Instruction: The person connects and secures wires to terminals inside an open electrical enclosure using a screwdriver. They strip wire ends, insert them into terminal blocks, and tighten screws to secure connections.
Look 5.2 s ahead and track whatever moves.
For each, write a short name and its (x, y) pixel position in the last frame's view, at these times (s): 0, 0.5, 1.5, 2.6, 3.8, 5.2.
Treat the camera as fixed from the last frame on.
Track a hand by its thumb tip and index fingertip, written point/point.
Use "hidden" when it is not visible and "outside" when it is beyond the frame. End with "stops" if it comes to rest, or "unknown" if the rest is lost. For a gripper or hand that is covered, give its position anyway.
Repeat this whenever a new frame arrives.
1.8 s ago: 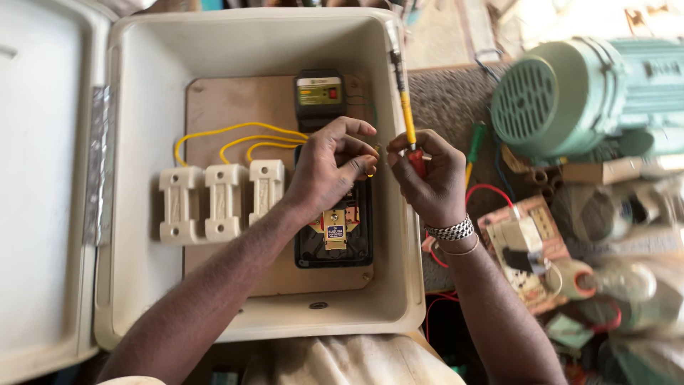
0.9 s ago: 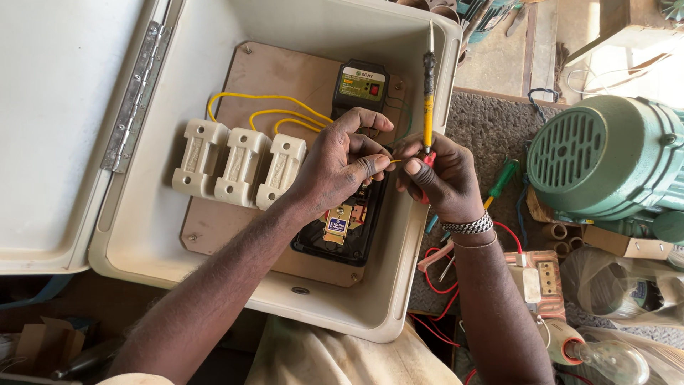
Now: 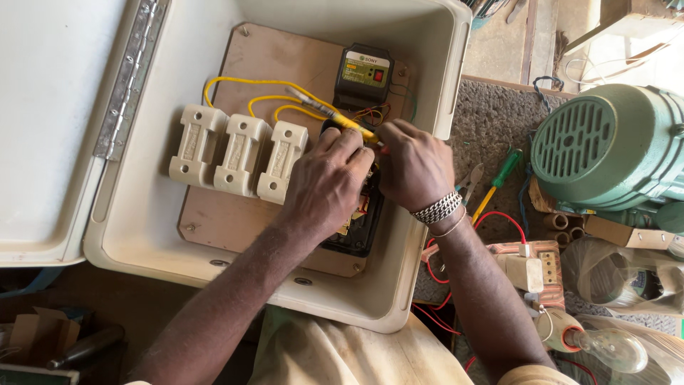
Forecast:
red-handled screwdriver with yellow shaft: (355, 127) (406, 105) (502, 175) (431, 155) (388, 152) (410, 147)
left hand: (358, 159)/(364, 154) (362, 166)/(358, 163) (363, 160)/(356, 163) (363, 163)/(358, 161) (369, 164)/(358, 166) (371, 166)/(363, 170)
right hand: (379, 151)/(382, 144) (411, 146)/(407, 127) (522, 205)/(560, 200) (439, 150)/(497, 132) (393, 146)/(404, 114) (408, 161)/(417, 130)

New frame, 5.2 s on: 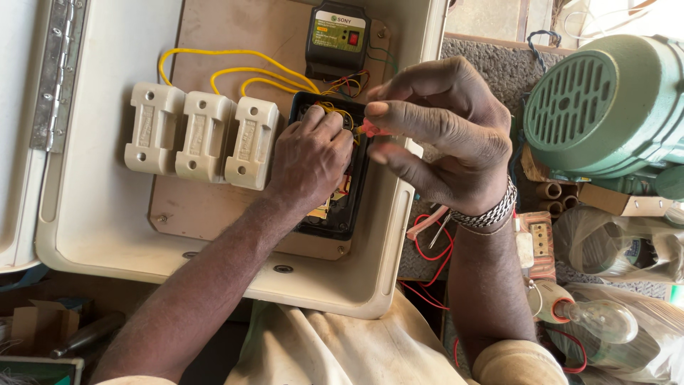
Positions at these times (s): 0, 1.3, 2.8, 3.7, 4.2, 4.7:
red-handled screwdriver with yellow shaft: (369, 128) (371, 134) (380, 138) (384, 129) (415, 160) (409, 172)
left hand: (346, 145)/(337, 149) (351, 147)/(335, 152) (344, 153)/(339, 153) (344, 157)/(335, 158) (336, 154)/(335, 154) (335, 156)/(336, 152)
right hand: (369, 144)/(374, 108) (364, 145)/(379, 99) (380, 151)/(390, 126) (385, 140)/(398, 98) (420, 161)/(463, 139) (413, 183)/(473, 175)

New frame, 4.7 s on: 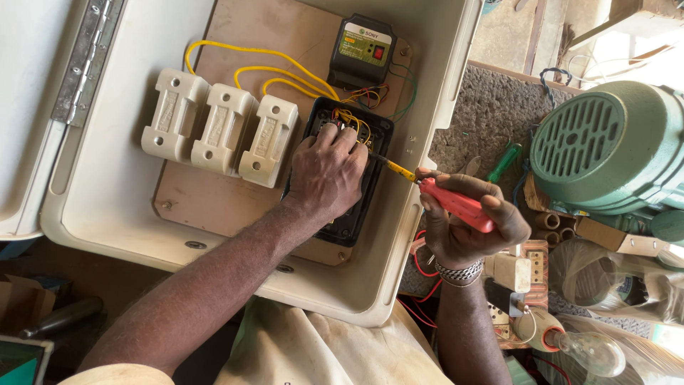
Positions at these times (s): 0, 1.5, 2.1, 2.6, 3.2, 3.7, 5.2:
red-handled screwdriver with yellow shaft: (425, 185) (415, 207) (435, 182) (423, 181) (409, 167) (384, 142) (374, 135)
left hand: (350, 163)/(351, 159) (366, 153)/(358, 154) (362, 160)/(356, 154) (360, 160)/(356, 157) stops
right hand: (427, 197)/(489, 193) (461, 242)/(429, 208) (448, 196)/(513, 202) (437, 196)/(486, 195) (414, 170)/(463, 178) (380, 150)/(419, 117) (374, 133)/(397, 99)

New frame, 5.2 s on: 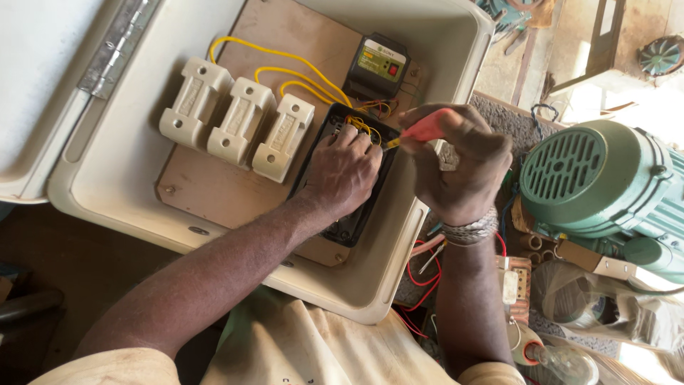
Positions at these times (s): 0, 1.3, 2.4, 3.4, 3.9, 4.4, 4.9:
red-handled screwdriver with yellow shaft: (413, 134) (400, 120) (389, 114) (443, 161) stops
thin yellow wire: (371, 130) (371, 133) (365, 133) (364, 151) (364, 160) (364, 160) (379, 156)
left hand: (368, 166)/(366, 163) (367, 166)/(365, 166) (369, 167)/(365, 161) (373, 173)/(402, 162) (378, 147)/(397, 121) (357, 126)/(393, 132) (369, 133)/(385, 138)
right hand: (407, 134)/(442, 103) (413, 109)/(411, 85) (396, 113)/(396, 68) (425, 192)/(453, 148) (412, 201)/(440, 153) (357, 175)/(364, 127) (387, 173)/(389, 163)

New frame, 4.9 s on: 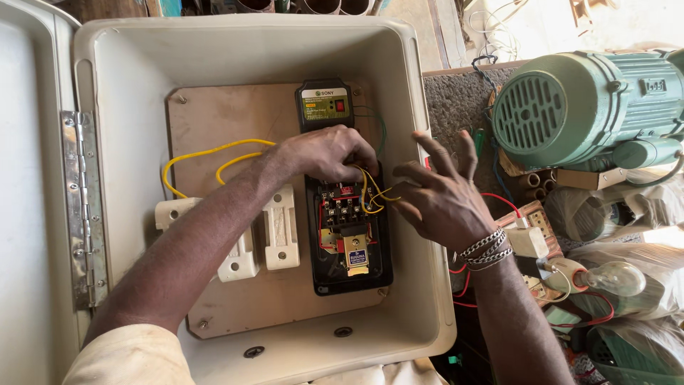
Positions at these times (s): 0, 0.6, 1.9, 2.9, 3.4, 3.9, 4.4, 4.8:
left hand: (357, 177)/(372, 172) (382, 169)/(385, 154) (333, 152)/(330, 143) (329, 141)/(315, 133) (321, 142)/(318, 138) (351, 150)/(345, 162) (349, 161)/(334, 162) (349, 162)/(343, 161)
right hand: (397, 212)/(394, 203) (400, 181)/(395, 177) (398, 195)/(388, 190) (400, 187)/(393, 191) (384, 161)/(384, 172) (388, 164)/(384, 172) (414, 196)/(395, 184) (410, 238)/(387, 205)

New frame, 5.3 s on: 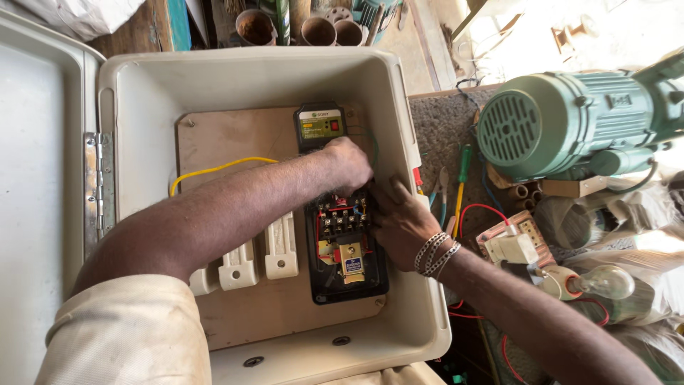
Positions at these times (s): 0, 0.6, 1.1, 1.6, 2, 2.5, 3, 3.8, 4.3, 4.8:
thin green wire: (373, 145) (375, 147) (355, 116) (293, 150) (297, 198) (291, 257) (295, 181) (309, 156) (317, 155) (310, 152)
left hand: (340, 193)/(343, 180) (363, 157)/(362, 153) (343, 98)/(343, 99) (315, 127)/(314, 123) (312, 169)/(312, 167) (298, 239)/(306, 232) (305, 187)/(309, 160) (323, 153)/(323, 142) (307, 152)/(305, 148) (318, 154)/(316, 135)
right hand: (392, 247)/(383, 224) (380, 248)/(376, 223) (416, 211)/(406, 194) (314, 141)/(314, 127) (322, 178)/(319, 169) (319, 225)/(311, 221) (337, 155)/(335, 155) (332, 151)/(331, 142) (347, 127)/(347, 122) (327, 147)/(326, 139)

